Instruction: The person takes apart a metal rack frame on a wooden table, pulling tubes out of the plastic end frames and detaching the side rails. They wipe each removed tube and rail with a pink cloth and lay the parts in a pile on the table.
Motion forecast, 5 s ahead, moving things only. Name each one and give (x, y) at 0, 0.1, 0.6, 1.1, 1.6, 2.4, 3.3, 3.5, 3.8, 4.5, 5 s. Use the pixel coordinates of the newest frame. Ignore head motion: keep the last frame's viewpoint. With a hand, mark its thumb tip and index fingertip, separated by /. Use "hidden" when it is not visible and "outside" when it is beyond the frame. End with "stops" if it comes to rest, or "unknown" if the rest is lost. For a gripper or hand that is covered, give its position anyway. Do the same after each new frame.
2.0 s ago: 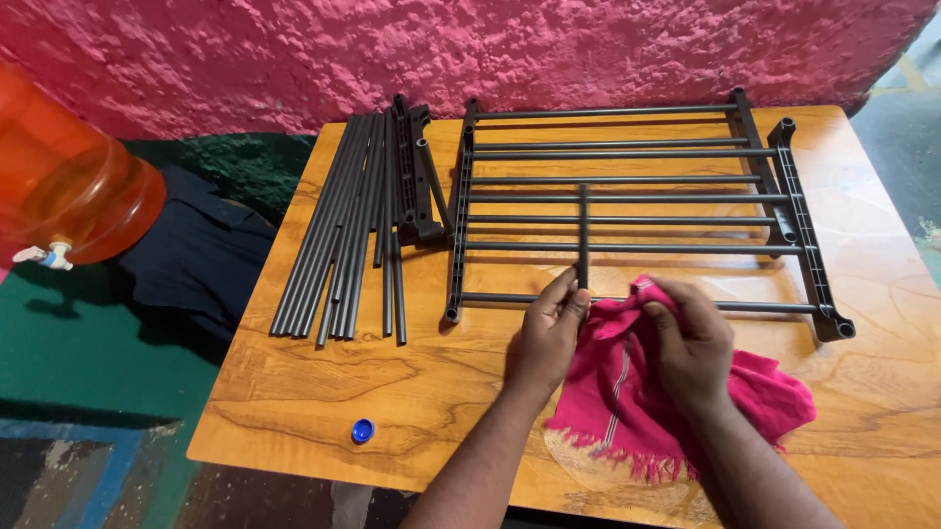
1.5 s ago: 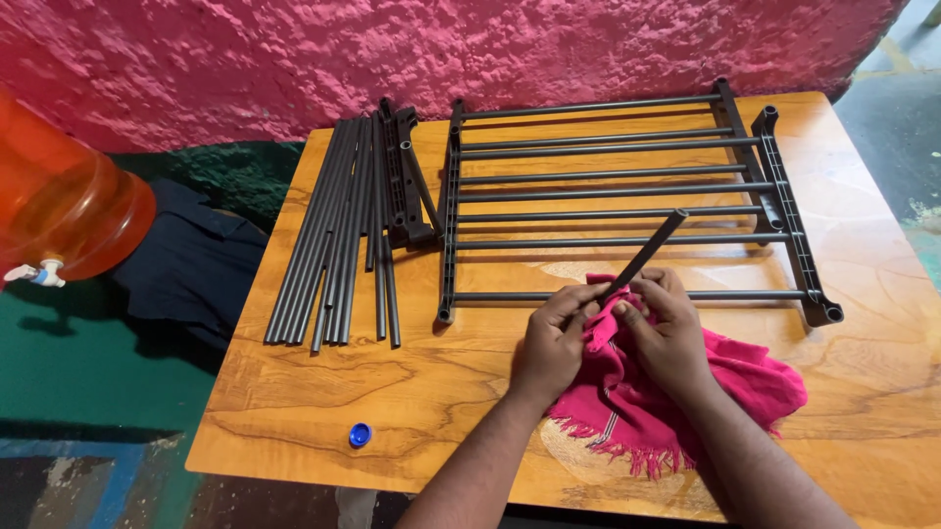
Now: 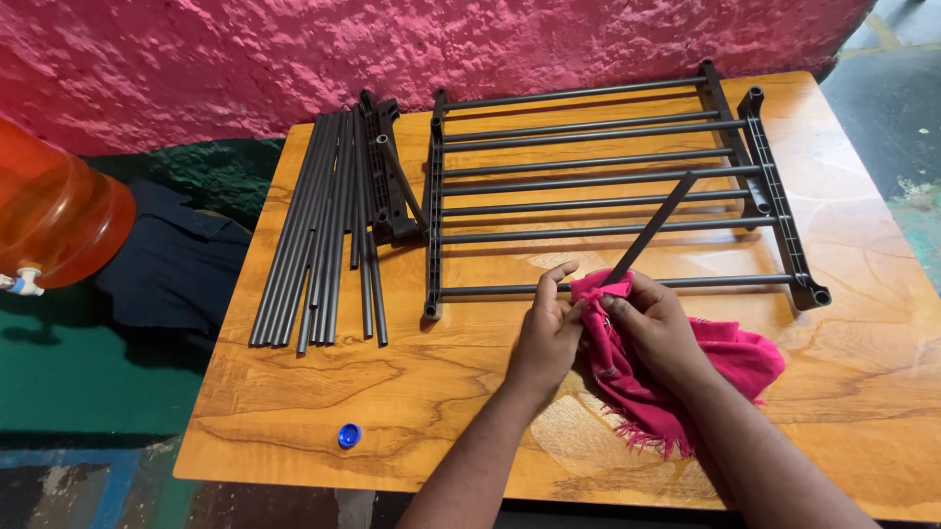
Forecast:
pink fringed cloth: (665, 367) (664, 367) (685, 338) (675, 369) (695, 366) stops
short black metal tube: (641, 244) (651, 249) (658, 263) (627, 224) (523, 262) outside (803, 127) (787, 123) (780, 136) (806, 167) (806, 167)
black four-bar rack shelf: (606, 209) (606, 209) (606, 209) (606, 209) (606, 209) (606, 209) (606, 209) (606, 209) (606, 209) (612, 197) (667, 161)
left hand: (594, 303)/(577, 265) (599, 304)/(581, 264) (598, 317)/(605, 307) (596, 312)/(604, 311) (540, 275)/(547, 277) (566, 300)/(582, 276) (553, 295)/(579, 275) (550, 294)/(577, 277) (551, 295)/(578, 279) (562, 291)/(581, 279) (557, 281)/(558, 254)
right hand: (611, 299)/(598, 289) (621, 290)/(608, 281) (704, 242)/(691, 241) (615, 299)/(599, 294) (593, 343)/(581, 327) (764, 219)/(767, 213) (763, 204)/(782, 204) (767, 207)/(778, 204) (771, 207)/(775, 210) (788, 212)/(801, 204) (919, 186)/(920, 159)

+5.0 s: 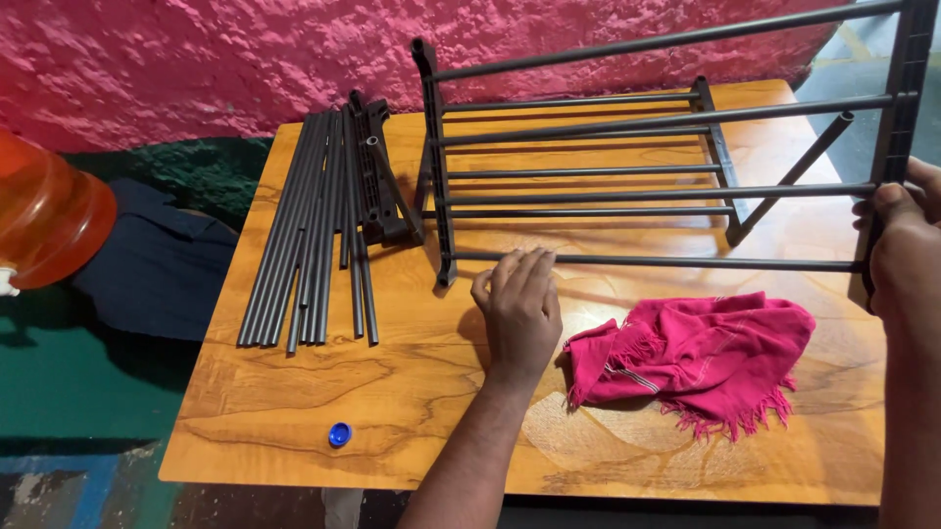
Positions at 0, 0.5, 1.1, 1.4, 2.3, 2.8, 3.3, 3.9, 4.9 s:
pink fringed cloth: (694, 356) (694, 356) (694, 356) (694, 356) (694, 356) (694, 356) (796, 246) (816, 261) (702, 290)
black four-bar rack shelf: (654, 162) (655, 172) (619, 233) (624, 231) (662, 340) (649, 347) (652, 351) (636, 333) (636, 333)
left hand: (549, 278)/(550, 252) (516, 282)/(458, 273) (422, 277)/(417, 266) (435, 273)/(433, 261) (435, 305)/(455, 284) (480, 321)/(448, 274) (460, 326)/(445, 279) (423, 223)/(364, 153) (340, 284)/(333, 281)
right hand: (889, 188)/(890, 163) (902, 224)/(882, 214) (766, 246)/(762, 213) (749, 209)/(737, 215) (849, 317)/(829, 277) (764, 303)/(784, 296) (834, 232)/(832, 219) (838, 150)/(845, 97) (705, 219)/(708, 195)

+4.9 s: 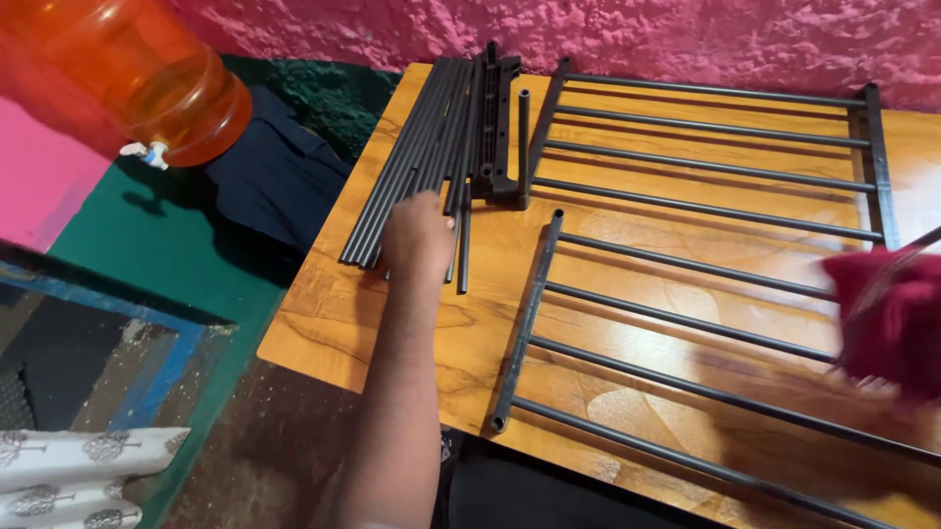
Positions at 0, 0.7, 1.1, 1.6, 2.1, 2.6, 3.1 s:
pink fringed cloth: (890, 320) (783, 385) (734, 363) (778, 311) (723, 270) (711, 272) hidden
short black metal tube: (465, 240) (456, 228) (447, 219) (672, 223) (606, 207) (618, 202) (614, 163)
left hand: (444, 221)/(438, 216) (460, 261)/(436, 252) (446, 264)/(431, 269) (618, 240)/(633, 229) (619, 212)/(630, 205) (578, 181)/(593, 181) (556, 164)/(571, 159)
right hand: (887, 245)/(898, 218) (647, 296)/(656, 290) (678, 290)/(685, 288) (784, 219)/(786, 227) (693, 194)/(712, 159) (661, 223)/(692, 196) unknown

